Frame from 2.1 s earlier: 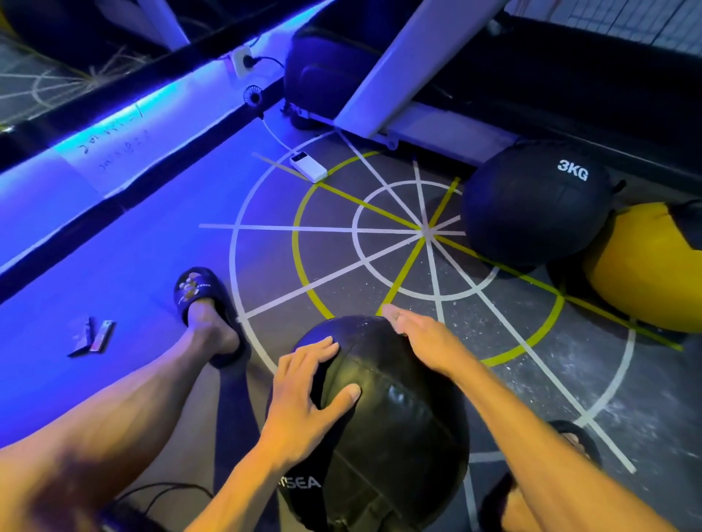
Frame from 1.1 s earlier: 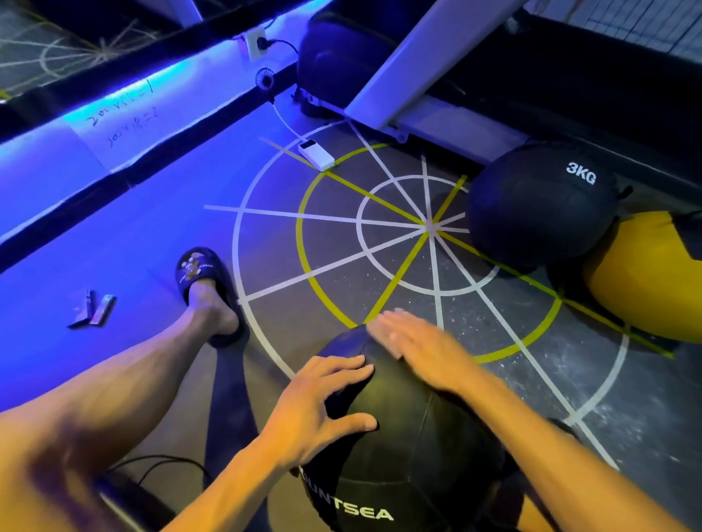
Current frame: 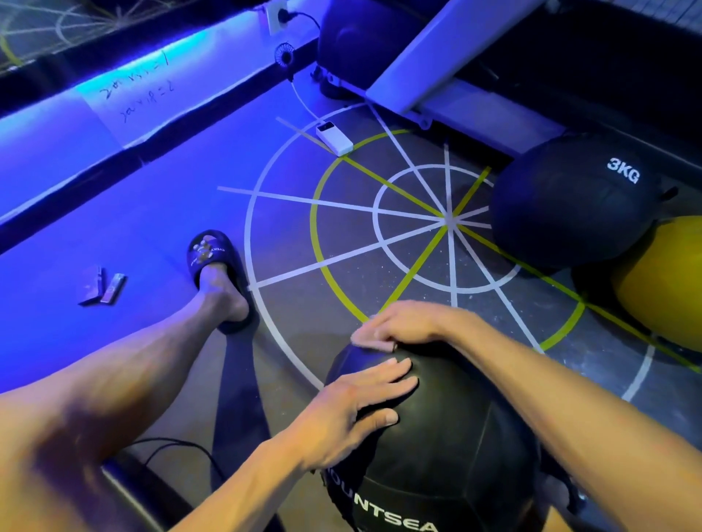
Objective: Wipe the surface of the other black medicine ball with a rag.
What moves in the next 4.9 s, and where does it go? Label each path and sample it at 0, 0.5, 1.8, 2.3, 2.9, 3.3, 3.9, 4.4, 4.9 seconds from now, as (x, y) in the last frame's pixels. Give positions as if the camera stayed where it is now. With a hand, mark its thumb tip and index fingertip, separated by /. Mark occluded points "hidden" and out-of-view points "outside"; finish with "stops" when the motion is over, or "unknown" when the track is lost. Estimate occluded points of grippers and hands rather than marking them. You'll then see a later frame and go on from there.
black medicine ball: (430, 444) (420, 429) (361, 373) (356, 368) (338, 368) (335, 369) (327, 383) (325, 386) (319, 397)
pink rag: (371, 340) (424, 312) (452, 347) (418, 336) (406, 304) (391, 290) (385, 300) (353, 306) (349, 338)
left hand: (397, 408)/(414, 374) (380, 395)/(400, 364) (340, 335)/(332, 294) (356, 299)/(349, 271) (321, 305)/(322, 276) (314, 310)/(316, 282) (305, 303)/(297, 309) (306, 307)/(300, 314) (278, 303)/(292, 301)
right hand: (381, 338)/(370, 343) (427, 319)/(411, 314) (434, 360)/(439, 328) (414, 354)/(423, 321) (402, 314)/(395, 293) (387, 299)/(382, 272) (381, 298)/(366, 290) (326, 336)/(306, 310) (331, 377)/(328, 326)

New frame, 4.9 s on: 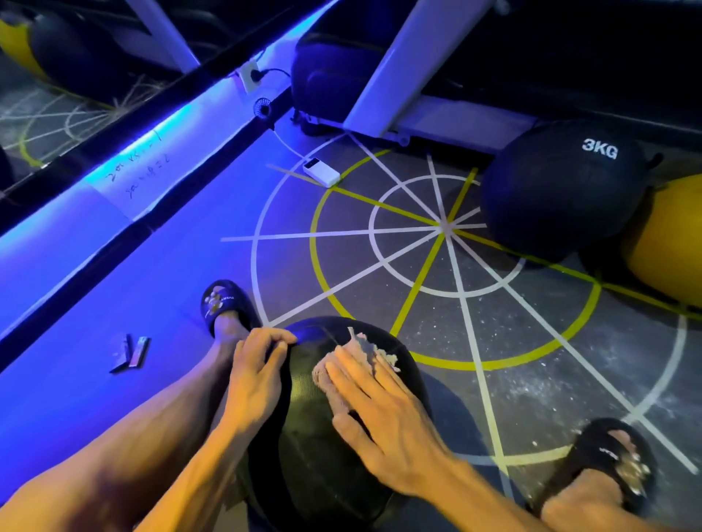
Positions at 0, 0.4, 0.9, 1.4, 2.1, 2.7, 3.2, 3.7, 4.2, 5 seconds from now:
black medicine ball: (331, 428) (335, 445) (327, 454) (333, 446) (327, 447) (326, 452) (326, 447) (326, 437) (321, 412) (324, 400)
pink rag: (349, 365) (313, 349) (364, 418) (388, 350) (376, 341) (327, 349) (359, 334) (376, 354) (416, 368) (382, 378)
left hand: (281, 342)/(294, 338) (274, 357)/(278, 336) (319, 359)/(313, 342) (314, 362)/(313, 344) (321, 376)/(322, 354) (321, 379)/(320, 357) (320, 369)/(320, 350) (322, 335)/(321, 326) (310, 296)/(306, 306) (334, 303)/(332, 292)
right hand: (337, 406)/(328, 357) (302, 389)/(291, 359) (345, 474)/(355, 405) (383, 351)/(375, 334) (380, 334)/(365, 338) (331, 322)/(315, 334) (362, 306)/(348, 335) (390, 360)/(374, 336) (429, 350)/(410, 359) (376, 424)/(371, 379)

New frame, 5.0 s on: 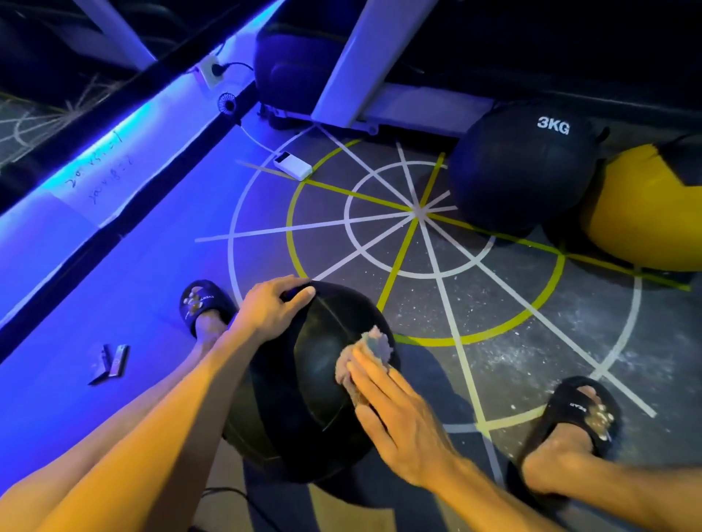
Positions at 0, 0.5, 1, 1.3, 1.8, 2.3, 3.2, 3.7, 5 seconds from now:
black medicine ball: (309, 382) (321, 372) (312, 337) (318, 312) (283, 284) (289, 247) (281, 229) (281, 224) (294, 200)
pink rag: (363, 354) (369, 348) (396, 382) (401, 356) (344, 277) (336, 199) (307, 170) (305, 163) (305, 203)
left hand: (312, 289)/(310, 279) (314, 326)/(305, 290) (307, 261)/(292, 256) (285, 246)/(282, 244) (263, 278)/(246, 232) (264, 223)/(256, 196) (252, 196)/(249, 178) (257, 192)/(254, 172) (271, 166)/(271, 152)
right hand: (360, 397)/(352, 356) (354, 388)/(352, 344) (410, 343)/(394, 365) (423, 334)/(402, 341) (349, 258)/(338, 290) (331, 198)/(330, 204) (309, 172)/(300, 164) (306, 166)/(293, 160) (313, 223)/(300, 208)

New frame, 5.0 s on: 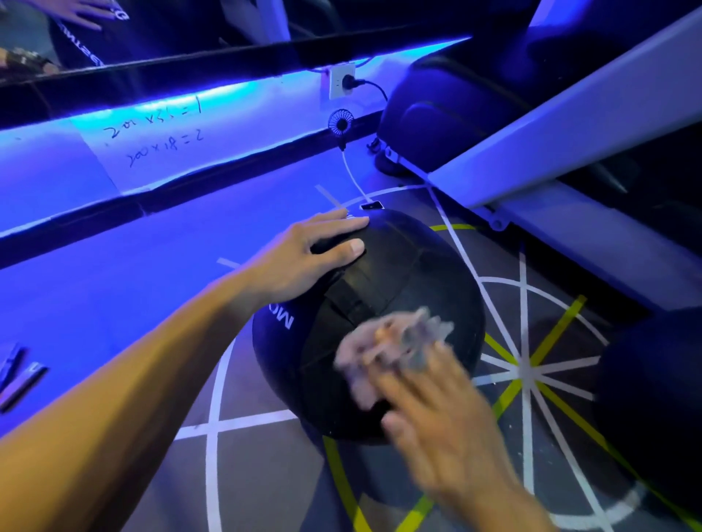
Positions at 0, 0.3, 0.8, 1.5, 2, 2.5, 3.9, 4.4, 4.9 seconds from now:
black medicine ball: (367, 326) (366, 322) (370, 317) (392, 293) (373, 272) (359, 280) (337, 308) (313, 310) (301, 313)
pink rag: (386, 346) (402, 297) (399, 245) (465, 274) (438, 275) (457, 255) (368, 357) (363, 305) (356, 283)
left hand: (359, 246)/(368, 219) (361, 237)/(369, 213) (373, 227)/(381, 207) (393, 246)/(387, 197) (353, 206)/(346, 177) (324, 230)/(322, 195) (346, 259)/(346, 212) (282, 266)/(288, 217) (253, 274)/(257, 234)
right hand: (386, 401)/(372, 346) (377, 357)/(376, 299) (381, 281)/(375, 240) (438, 312)/(457, 268) (412, 310)/(442, 269) (421, 279)/(457, 249) (409, 408)/(327, 334) (325, 368)/(348, 301) (327, 343)/(346, 281)

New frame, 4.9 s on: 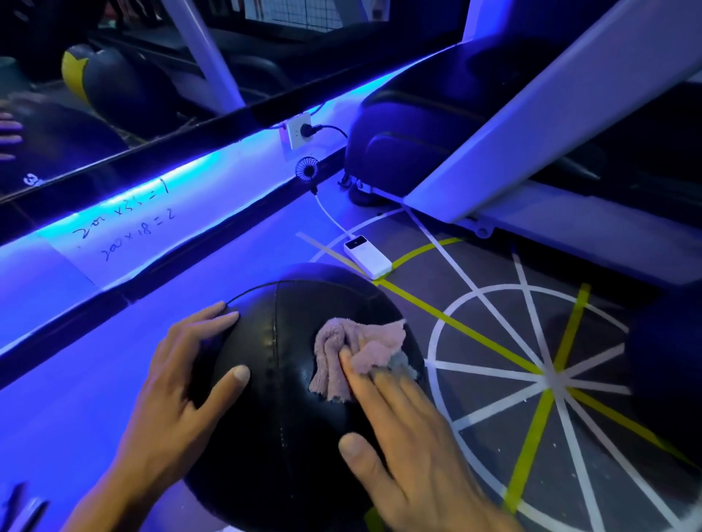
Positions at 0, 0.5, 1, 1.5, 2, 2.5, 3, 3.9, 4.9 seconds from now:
black medicine ball: (305, 400) (291, 391) (293, 380) (299, 382) (301, 380) (304, 380) (305, 380) (316, 378) (332, 348)
pink rag: (356, 352) (384, 305) (357, 377) (427, 318) (388, 379) (384, 378) (385, 385) (368, 392) (342, 375)
left hand: (245, 369)/(242, 320) (271, 323)/(265, 296) (253, 297)/(249, 278) (264, 299)/(256, 278) (270, 298)/(262, 278) (272, 300)/(265, 277) (273, 300)/(267, 277) (283, 298)/(276, 277) (331, 254)/(319, 235)
right hand: (339, 432)/(345, 351) (364, 346)/(370, 295) (363, 401)/(369, 384) (428, 277)/(427, 259) (391, 396)/(392, 358) (391, 361)/(406, 361) (383, 384)/(406, 331) (342, 449)/(348, 381) (326, 442)/(304, 391)

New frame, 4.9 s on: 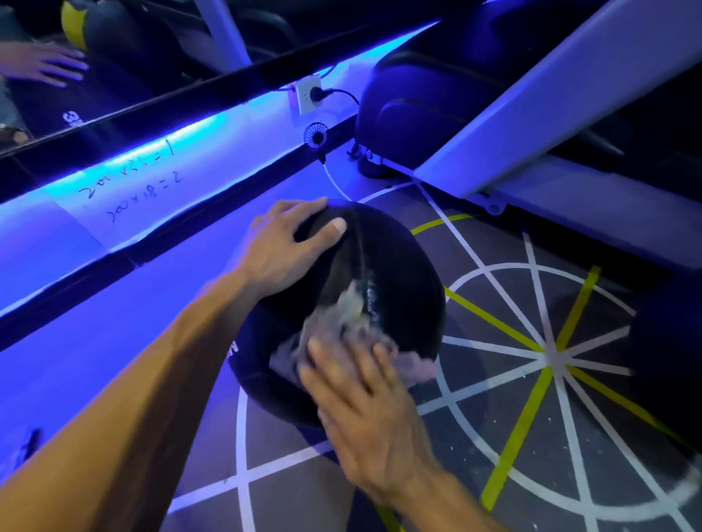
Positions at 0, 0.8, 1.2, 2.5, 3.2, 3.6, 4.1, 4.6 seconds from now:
black medicine ball: (337, 314) (334, 313) (337, 312) (302, 261) (285, 259) (244, 296) (239, 303) (245, 311)
pink rag: (346, 340) (360, 333) (364, 336) (393, 247) (293, 338) (360, 397) (324, 326) (301, 307)
left hand: (339, 218)/(327, 200) (333, 216)/(321, 199) (334, 214)/(321, 197) (274, 179)/(261, 168) (228, 179)/(223, 182) (137, 259)/(132, 234) (214, 257)/(203, 220) (219, 280)/(206, 239)
right hand: (328, 402)/(307, 353) (365, 368)/(352, 325) (371, 366)/(359, 337) (391, 246)/(392, 250) (293, 356)/(287, 352) (376, 358)/(369, 368) (340, 286)/(331, 307) (304, 297)/(305, 299)

